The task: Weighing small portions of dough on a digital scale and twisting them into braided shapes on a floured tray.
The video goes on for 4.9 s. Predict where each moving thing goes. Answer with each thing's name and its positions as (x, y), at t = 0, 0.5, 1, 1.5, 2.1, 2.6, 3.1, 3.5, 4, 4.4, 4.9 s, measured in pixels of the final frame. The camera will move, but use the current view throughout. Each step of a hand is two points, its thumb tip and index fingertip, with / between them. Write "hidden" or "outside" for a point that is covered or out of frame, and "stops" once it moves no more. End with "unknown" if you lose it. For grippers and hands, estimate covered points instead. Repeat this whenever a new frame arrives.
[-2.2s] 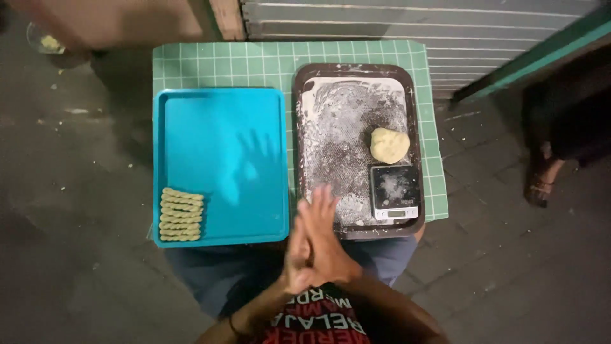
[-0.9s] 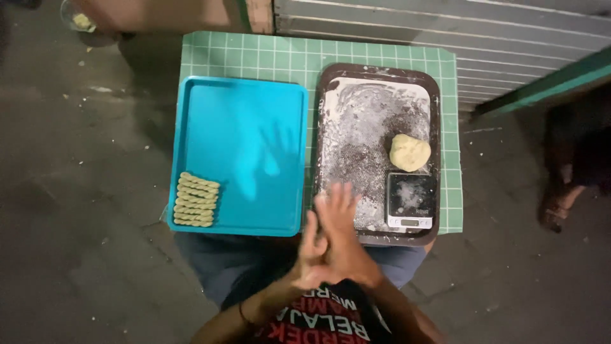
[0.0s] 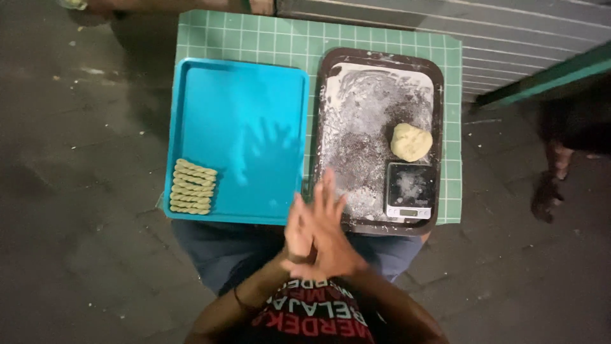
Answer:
left hand: (279, 236)/(310, 206) (278, 273)/(291, 199) (283, 189)/(318, 179) (284, 192)/(314, 164) (294, 175)/(289, 144) (319, 180)/(306, 156) stops
right hand: (287, 270)/(302, 198) (277, 273)/(286, 201) (297, 254)/(300, 187) (298, 255)/(297, 184) (337, 164)/(339, 152) (335, 111)/(337, 101) (328, 199)/(347, 169) (322, 118)/(334, 97) (326, 195)/(349, 169) (330, 134)/(349, 113) (351, 155)/(362, 135)

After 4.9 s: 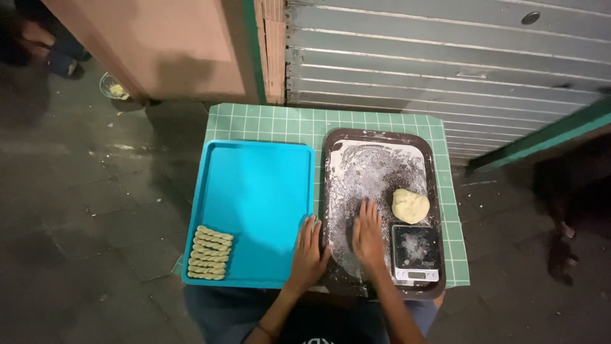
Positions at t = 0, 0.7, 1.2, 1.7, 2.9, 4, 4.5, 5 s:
small strip of pale dough: hidden hidden hidden hidden hidden (358, 245) (355, 247) (358, 224)
right hand: (357, 219)/(365, 200) (356, 234)/(371, 216) (354, 207)/(361, 192) (353, 182)/(362, 168) (330, 252)/(347, 226) (353, 221)/(354, 205) (341, 225)/(360, 207) (346, 182)/(363, 168)

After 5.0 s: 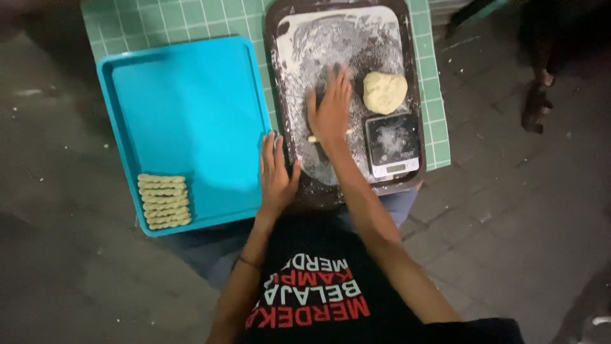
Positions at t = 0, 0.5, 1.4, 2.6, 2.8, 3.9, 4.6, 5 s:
small strip of pale dough: (329, 136) (332, 147) (329, 134) (329, 156) (327, 135) (327, 139) (325, 138) (324, 145)
left hand: (299, 161)/(282, 137) (298, 159)/(282, 136) (296, 162)/(278, 138) (294, 159)/(277, 136) (295, 159)/(276, 137) (294, 159)/(275, 136) (340, 168)/(320, 138) (336, 173)/(316, 145)
right hand: (309, 87)/(328, 65) (314, 114)/(335, 95) (305, 90)/(318, 73) (306, 140)/(326, 114) (301, 99)/(323, 70) (300, 114)/(313, 87) (323, 150)/(325, 125) (324, 172)/(329, 142)

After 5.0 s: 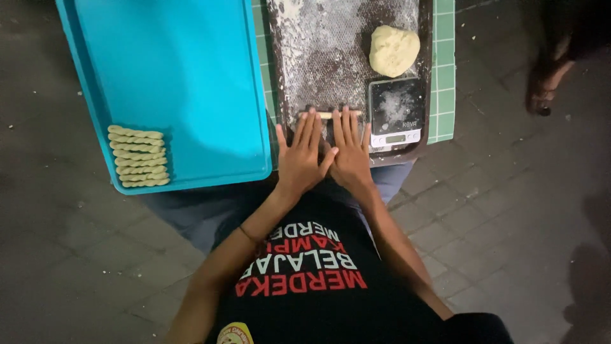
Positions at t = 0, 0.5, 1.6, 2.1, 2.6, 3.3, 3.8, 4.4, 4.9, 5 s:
small strip of pale dough: (329, 115) (328, 117) (328, 115) (327, 117) (331, 112) (330, 109) (328, 113) (336, 113) (313, 126) (311, 126)
left hand: (338, 148)/(321, 114) (340, 157)/(322, 121) (337, 149)/(325, 115) (335, 151)/(318, 117) (336, 149)/(318, 115) (337, 139)/(317, 107) (331, 145)/(311, 111) (328, 119)/(330, 109) (303, 115)/(310, 107) (302, 117)/(309, 107)
right hand: (324, 145)/(334, 112) (326, 145)/(337, 114) (324, 142)/(334, 110) (325, 145)/(343, 112) (316, 144)/(325, 110) (324, 132)/(336, 100) (327, 136)/(340, 103) (340, 119)/(342, 108) (326, 130)/(322, 116) (322, 130)/(320, 116)

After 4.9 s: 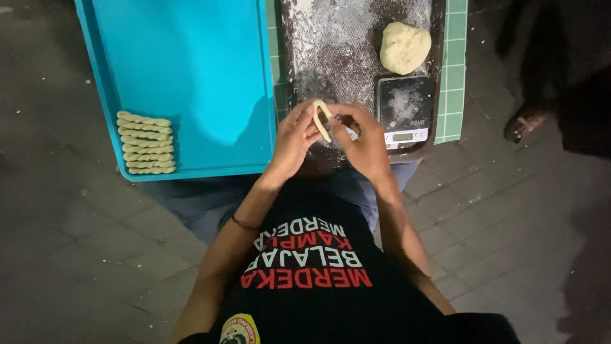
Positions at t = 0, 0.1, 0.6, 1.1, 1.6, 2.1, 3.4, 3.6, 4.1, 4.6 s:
small strip of pale dough: (321, 117) (319, 116) (321, 117) (317, 118) (320, 119) (320, 117) (318, 119) (316, 118) (301, 112) (290, 115)
left hand: (311, 106)/(318, 97) (310, 107)/(318, 98) (317, 117)/(318, 103) (314, 119)/(316, 104) (313, 117)/(312, 105) (322, 117)/(316, 104) (303, 113)/(302, 101) (301, 114)/(298, 101) (285, 108)/(283, 96) (268, 109)/(270, 98)
right hand: (334, 120)/(331, 106) (330, 120)/(329, 106) (319, 128)/(323, 120) (315, 128)/(318, 121) (329, 122)/(333, 114) (318, 126)/(325, 113) (331, 128)/(326, 120) (331, 121)/(336, 109) (313, 125)/(314, 111) (316, 123)/(310, 113)

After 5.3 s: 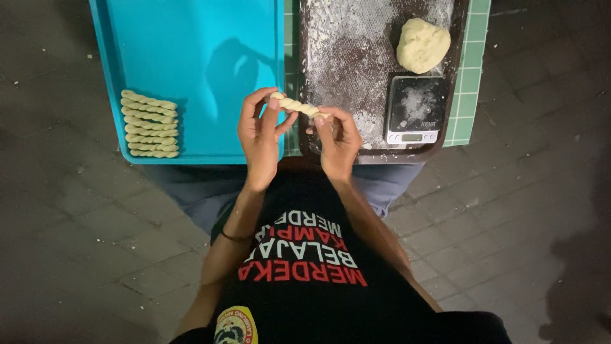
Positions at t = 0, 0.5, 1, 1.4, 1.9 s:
small strip of pale dough: (300, 107) (299, 111) (294, 112) (247, 99) (153, 83)
left hand: (273, 101)/(275, 90) (273, 107)/(275, 94) (264, 105)/(268, 94) (224, 99)/(224, 86) (131, 81)/(128, 69)
right hand: (321, 118)/(323, 108) (325, 119)/(329, 108) (317, 125)/(319, 113) (278, 110)/(275, 101) (180, 93)/(179, 84)

